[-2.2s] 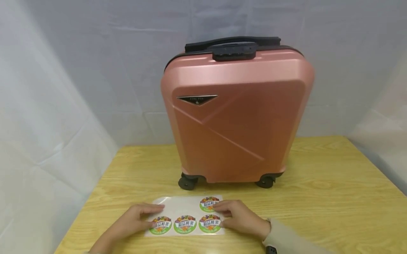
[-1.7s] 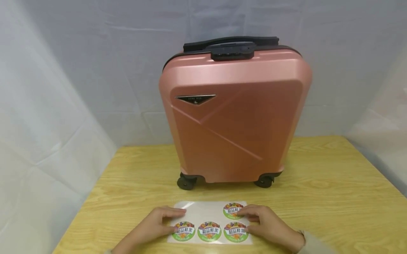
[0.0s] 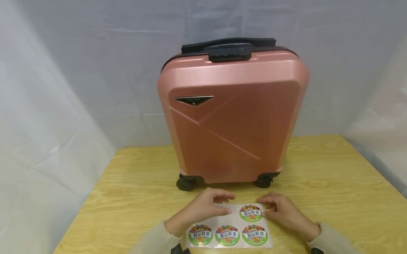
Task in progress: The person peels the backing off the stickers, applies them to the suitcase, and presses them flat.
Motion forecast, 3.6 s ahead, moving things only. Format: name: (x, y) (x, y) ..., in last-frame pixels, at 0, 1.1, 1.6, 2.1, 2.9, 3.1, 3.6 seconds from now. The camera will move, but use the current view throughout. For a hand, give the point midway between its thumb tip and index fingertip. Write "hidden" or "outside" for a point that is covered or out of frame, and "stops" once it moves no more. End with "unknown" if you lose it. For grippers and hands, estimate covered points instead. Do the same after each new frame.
left hand: (228, 201) (247, 212) (245, 211) (246, 209) (243, 207) stops
right hand: (252, 204) (252, 203) (249, 201) (248, 200) (243, 199) stops

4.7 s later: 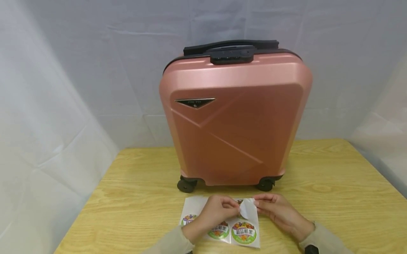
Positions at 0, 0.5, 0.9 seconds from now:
round colorful fruit sticker: (245, 210) (240, 208) (235, 207)
left hand: (235, 208) (228, 205) (221, 202)

